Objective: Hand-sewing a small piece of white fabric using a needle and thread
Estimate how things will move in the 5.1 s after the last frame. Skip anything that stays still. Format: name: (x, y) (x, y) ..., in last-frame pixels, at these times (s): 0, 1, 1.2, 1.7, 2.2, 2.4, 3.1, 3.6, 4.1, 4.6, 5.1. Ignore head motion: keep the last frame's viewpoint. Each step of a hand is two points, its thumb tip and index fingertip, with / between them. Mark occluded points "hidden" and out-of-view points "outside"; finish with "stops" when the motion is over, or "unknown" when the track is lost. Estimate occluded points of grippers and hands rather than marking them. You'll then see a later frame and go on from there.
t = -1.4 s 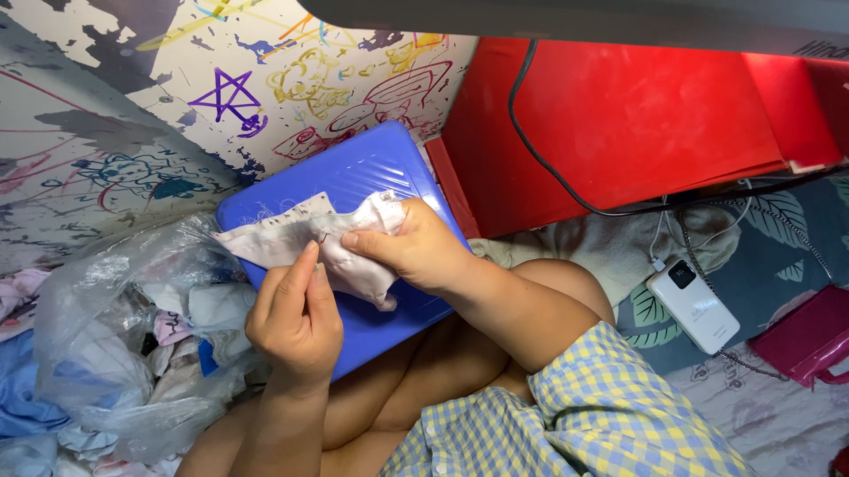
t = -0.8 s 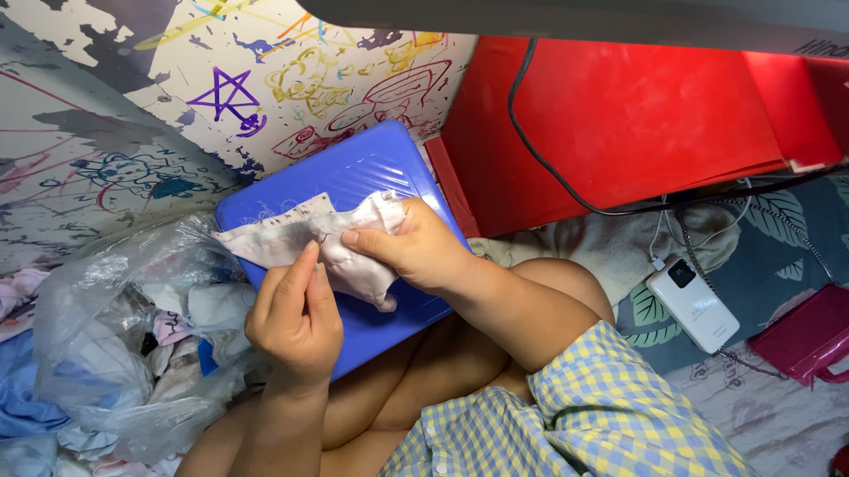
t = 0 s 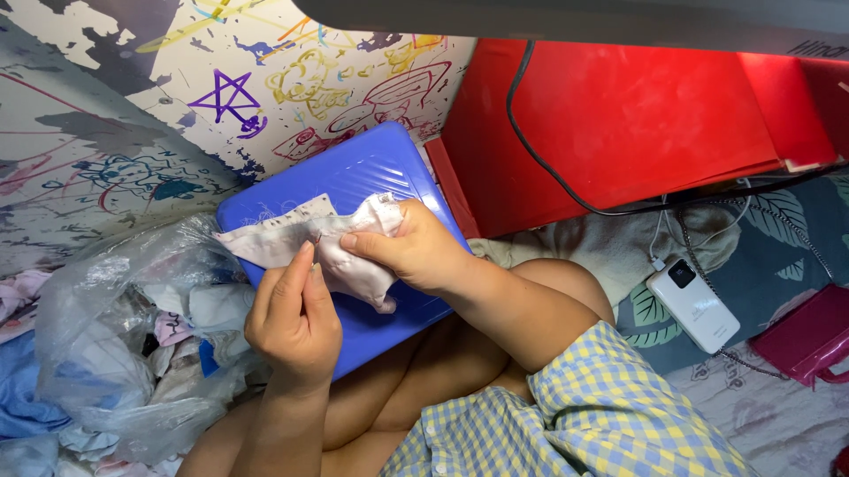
needle tool with cream handle: (314, 260) (312, 260) (320, 259) (311, 262) (327, 265) (325, 264) (325, 261) (302, 264) (293, 264) (320, 265) (324, 263)
left hand: (310, 263)/(311, 245) (308, 261)/(309, 243) (312, 261)/(316, 243) (311, 263)/(311, 243) (322, 269)/(323, 245) (320, 268)/(320, 244) (315, 268)/(318, 249) (299, 262)/(296, 243) (296, 261)/(291, 242) (316, 268)/(317, 249) (321, 265)/(323, 246)
right hand: (341, 246)/(347, 251) (342, 243)/(348, 245) (342, 242)/(349, 246) (346, 238)/(352, 241) (343, 232)/(346, 234) (341, 235)/(343, 236) (346, 233)/(346, 233) (347, 252)/(347, 252) (346, 235)/(345, 239) (341, 243)/(351, 250) (340, 242)/(347, 253)

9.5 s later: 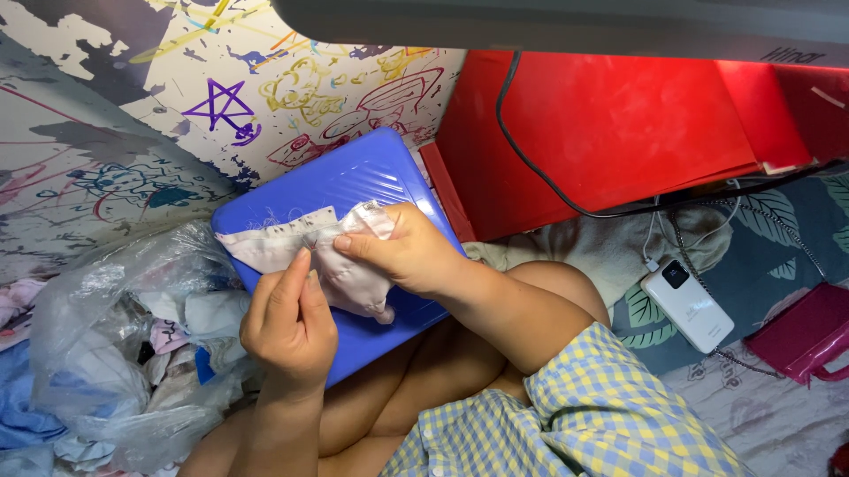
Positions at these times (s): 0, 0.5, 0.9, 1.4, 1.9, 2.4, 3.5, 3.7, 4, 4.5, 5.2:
right hand: (339, 240)/(350, 256) (339, 240)/(347, 253) (340, 237)/(347, 250) (341, 238)/(348, 251) (340, 239)/(349, 253) (339, 239)/(350, 255) (338, 239)/(351, 255) (338, 238)/(352, 255) (337, 239)/(351, 255) (339, 239)/(348, 250) (343, 229)/(346, 230)

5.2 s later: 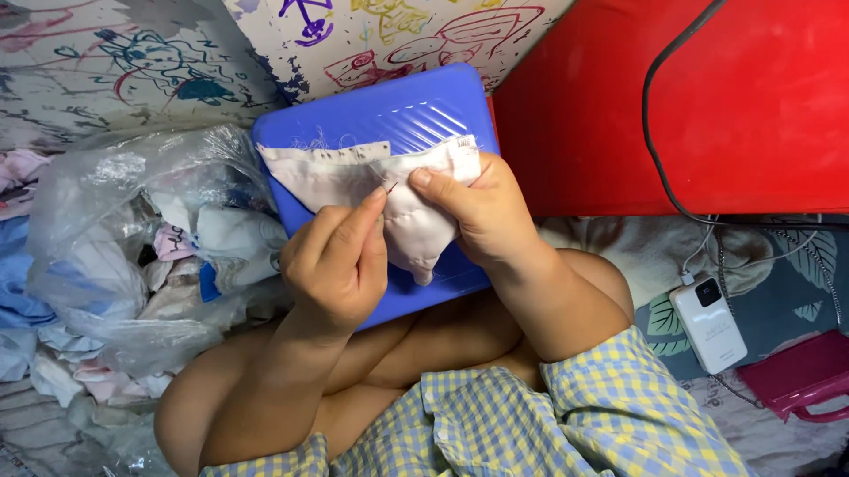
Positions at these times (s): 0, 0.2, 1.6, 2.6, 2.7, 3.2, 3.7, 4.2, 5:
small white fabric piece: (401, 199) (398, 196) (397, 199) (388, 196) (389, 195) (393, 201) (376, 206) (383, 216) (379, 217)
needle tool with cream handle: (385, 205) (377, 204) (384, 202) (303, 208) (316, 206) (378, 197) (288, 212) (337, 218) (336, 232)
left hand: (376, 210)/(384, 189) (369, 209)/(377, 188) (374, 207)/(384, 185) (310, 206)/(308, 180) (348, 205)/(354, 187) (368, 205)/(376, 187) (305, 196)/(289, 180) (365, 213)/(360, 196) (355, 205)/(358, 201)
right hand: (411, 171)/(413, 173) (415, 172)/(415, 172) (406, 180)/(410, 175) (412, 184)/(407, 174) (412, 182)/(407, 172) (410, 187)/(404, 173) (395, 228)/(388, 206) (399, 217)/(391, 195) (383, 236)/(385, 210)

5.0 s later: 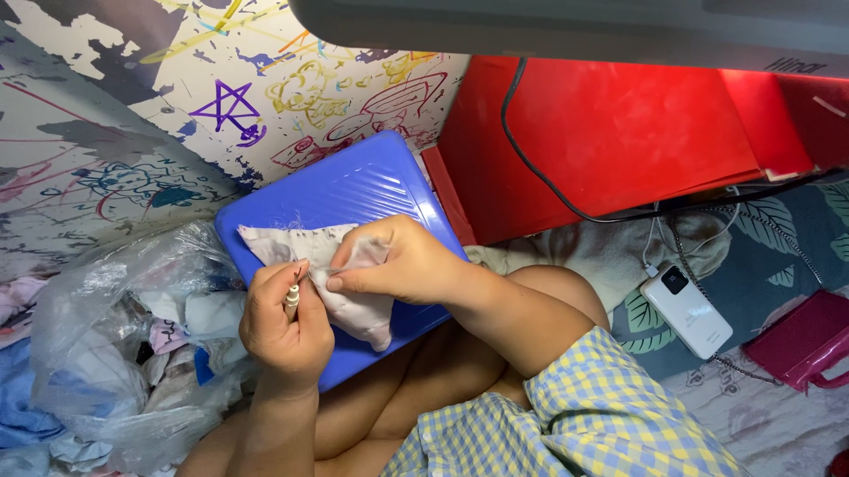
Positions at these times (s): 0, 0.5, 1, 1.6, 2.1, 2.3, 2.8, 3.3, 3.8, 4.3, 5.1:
small white fabric piece: (329, 274) (328, 277) (326, 274) (342, 255) (344, 256) (344, 253) (342, 253) (342, 254) (342, 257) (332, 275) (341, 267)
needle tool with cream handle: (292, 297) (286, 301) (279, 307) (295, 283) (326, 270) (326, 265) (323, 261) (323, 261) (322, 262) (276, 289) (308, 301)
left hand: (305, 269)/(306, 265) (299, 271)/(297, 268) (290, 275)/(284, 272) (295, 281)/(290, 252) (319, 278)/(322, 257) (317, 275)/(322, 254) (314, 276)/(321, 251) (279, 282)/(272, 259) (310, 275)/(318, 256) (286, 274)/(286, 269) (331, 281)/(320, 274)
right hand: (335, 291)/(334, 267) (337, 279)/(334, 279) (341, 278)/(339, 273) (356, 239)/(352, 235) (359, 242)/(357, 232) (357, 244)/(354, 236) (353, 250)/(346, 244) (356, 244)/(349, 237) (356, 248)/(348, 240) (348, 282)/(337, 276) (344, 289)/(338, 268)

